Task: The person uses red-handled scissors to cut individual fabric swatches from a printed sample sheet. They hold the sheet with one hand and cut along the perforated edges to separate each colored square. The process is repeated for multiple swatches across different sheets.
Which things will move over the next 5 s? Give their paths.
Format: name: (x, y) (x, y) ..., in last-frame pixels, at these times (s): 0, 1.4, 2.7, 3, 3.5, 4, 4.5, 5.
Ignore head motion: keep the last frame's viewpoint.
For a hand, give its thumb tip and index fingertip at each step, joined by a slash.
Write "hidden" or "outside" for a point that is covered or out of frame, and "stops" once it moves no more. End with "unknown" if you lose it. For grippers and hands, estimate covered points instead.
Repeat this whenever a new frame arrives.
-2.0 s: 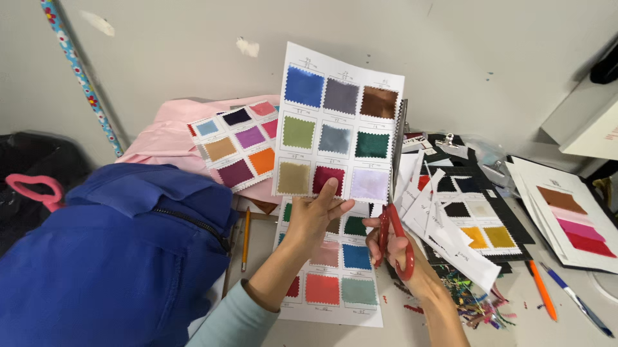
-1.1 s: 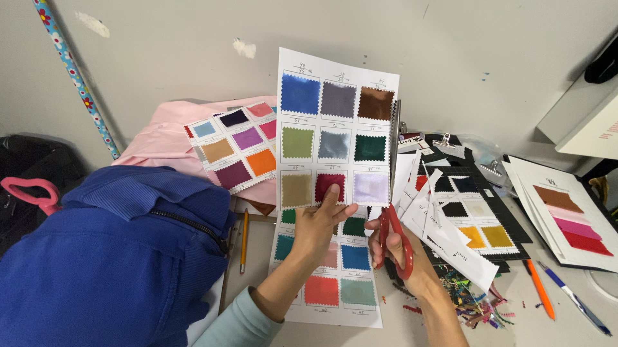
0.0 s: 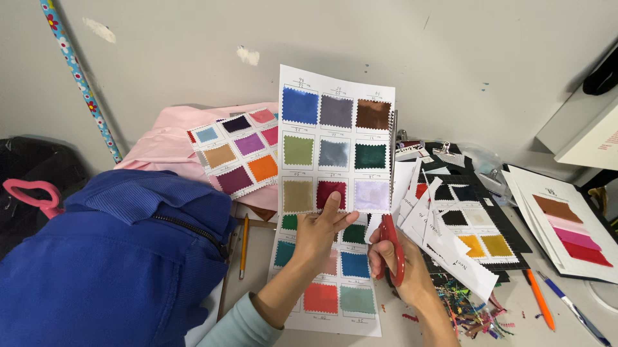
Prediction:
white card with nine satin swatches: (335, 145) (349, 152) (356, 155) stops
red-handled pinking scissors: (389, 210) (403, 209) (410, 205) stops
left hand: (337, 191)/(337, 194) (344, 201)/(324, 184) (349, 205)/(319, 191) (351, 207)/(342, 199) (349, 206)/(349, 205) (352, 204)/(358, 226) (354, 210)/(349, 199) (354, 209)/(361, 231)
right hand: (379, 237)/(370, 246) (409, 249)/(368, 230) (418, 240)/(384, 242) (415, 240)/(391, 251) (415, 243)/(383, 225) (416, 243)/(391, 245) (413, 243)/(390, 242) (407, 237)/(388, 250)

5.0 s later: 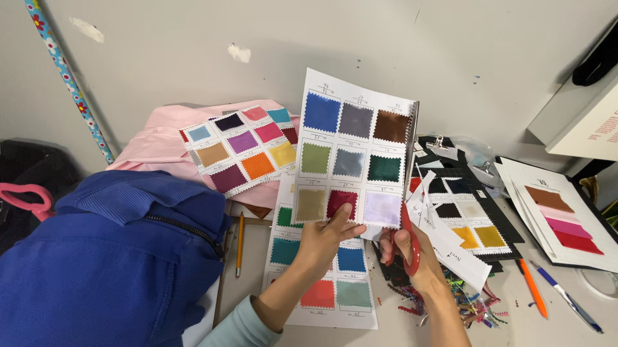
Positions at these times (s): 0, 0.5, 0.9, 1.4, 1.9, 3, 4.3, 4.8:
white card with nine satin swatches: (351, 152) (350, 154) (348, 154) (348, 155) (349, 156) (335, 151) (349, 181) (367, 160)
red-handled pinking scissors: (406, 200) (404, 200) (403, 200) (403, 200) (403, 200) (397, 200) (441, 194) (461, 203)
left hand: (349, 205)/(356, 226) (348, 205)/(323, 188) (348, 204)/(338, 197) (348, 204)/(313, 188) (349, 205)/(319, 188) (335, 195)/(341, 202) (309, 187)/(310, 178) (357, 226)/(353, 209)
right hand: (401, 231)/(384, 244) (399, 231)/(383, 244) (392, 228)/(384, 239) (387, 226)/(388, 241) (385, 226)/(388, 241) (403, 234)/(373, 230) (395, 219)/(408, 212) (403, 212)/(418, 210)

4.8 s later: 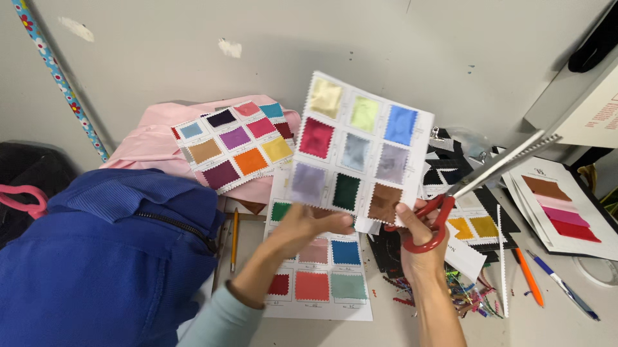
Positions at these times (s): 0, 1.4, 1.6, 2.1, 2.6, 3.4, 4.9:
white card with nine satin swatches: (360, 152) (235, 118) (243, 120) (252, 121) (255, 123) (252, 125) (249, 126)
red-handled pinking scissors: (454, 193) (343, 212) (341, 213) (343, 210) stops
left hand: (349, 219)/(347, 201) (281, 153)/(292, 161) (288, 154)/(299, 165) (289, 159)/(310, 170) (292, 160)/(312, 172) (294, 159)/(318, 171) (291, 160)/(317, 173)
right hand: (397, 203)/(412, 201) (361, 267)/(331, 234) (357, 266)/(328, 232) (358, 261)/(328, 232) (359, 260)/(330, 231) (353, 256)/(331, 240) (340, 256)/(341, 249)

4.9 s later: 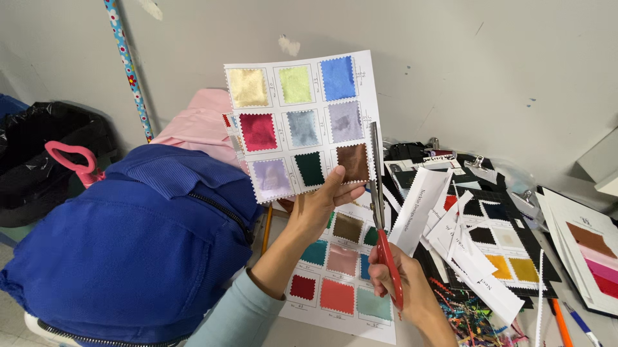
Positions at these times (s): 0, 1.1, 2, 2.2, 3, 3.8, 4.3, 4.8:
white card with nine satin swatches: (304, 126) (320, 132) (339, 140) (338, 140) stops
red-handled pinking scissors: (380, 222) (387, 225) (396, 223) (397, 222) (396, 222) stops
left hand: (343, 167)/(361, 183) (352, 174)/(363, 186) (364, 184)/(378, 209) (363, 183)/(379, 207) (364, 185)/(378, 207) (363, 186)/(372, 194) (363, 184)/(374, 200) (363, 186)/(367, 198)
right hand: (368, 271)/(370, 264) (407, 277)/(363, 248) (411, 275)/(368, 244) (411, 275)/(368, 243) (388, 261)/(375, 254) (379, 255)/(380, 264) (374, 257)/(379, 262) (393, 265)/(367, 250)

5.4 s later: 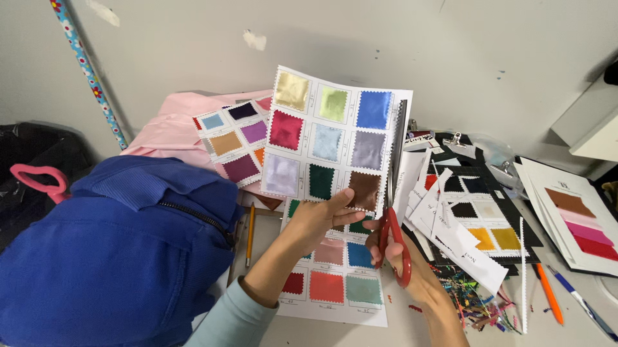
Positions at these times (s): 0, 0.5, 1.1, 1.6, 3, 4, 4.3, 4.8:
left hand: (352, 189)/(355, 203) (356, 191)/(356, 209) (358, 192)/(362, 212) (358, 193)/(367, 216) (358, 193)/(365, 211) (359, 194)/(363, 206) (359, 193)/(363, 208) (360, 192)/(367, 217)
right hand: (400, 249)/(363, 228) (403, 250)/(364, 228) (403, 253)/(365, 226) (393, 241)/(369, 238) (378, 232)/(373, 240) (372, 233)/(376, 245) (373, 231)/(377, 244) (393, 239)/(366, 235)

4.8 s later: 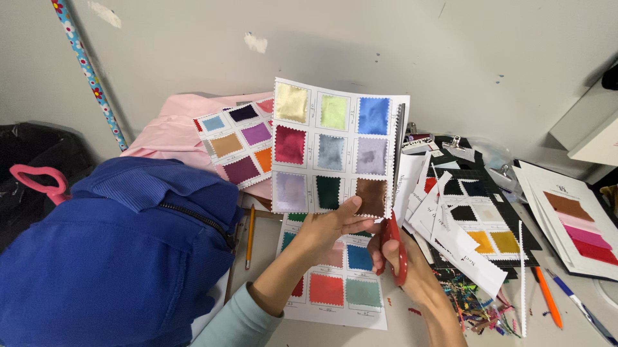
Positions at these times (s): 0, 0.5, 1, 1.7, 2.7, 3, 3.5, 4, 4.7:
white card with nine satin swatches: (335, 150) (344, 156) (348, 155) (351, 160) stops
red-handled pinking scissors: (394, 206) (403, 204) (406, 203) (411, 202) (411, 201) (411, 201) stops
left hand: (361, 195)/(368, 219) (367, 201)/(365, 218) (365, 202)/(366, 220) (371, 206)/(372, 224) stops
right hand: (394, 242)/(366, 238) (401, 241)/(381, 242) (407, 246)/(383, 243) (411, 242)/(383, 240) (405, 234)/(390, 243) (406, 234)/(388, 236) (402, 232)/(392, 247) (398, 230)/(391, 248) (394, 228)/(389, 249)

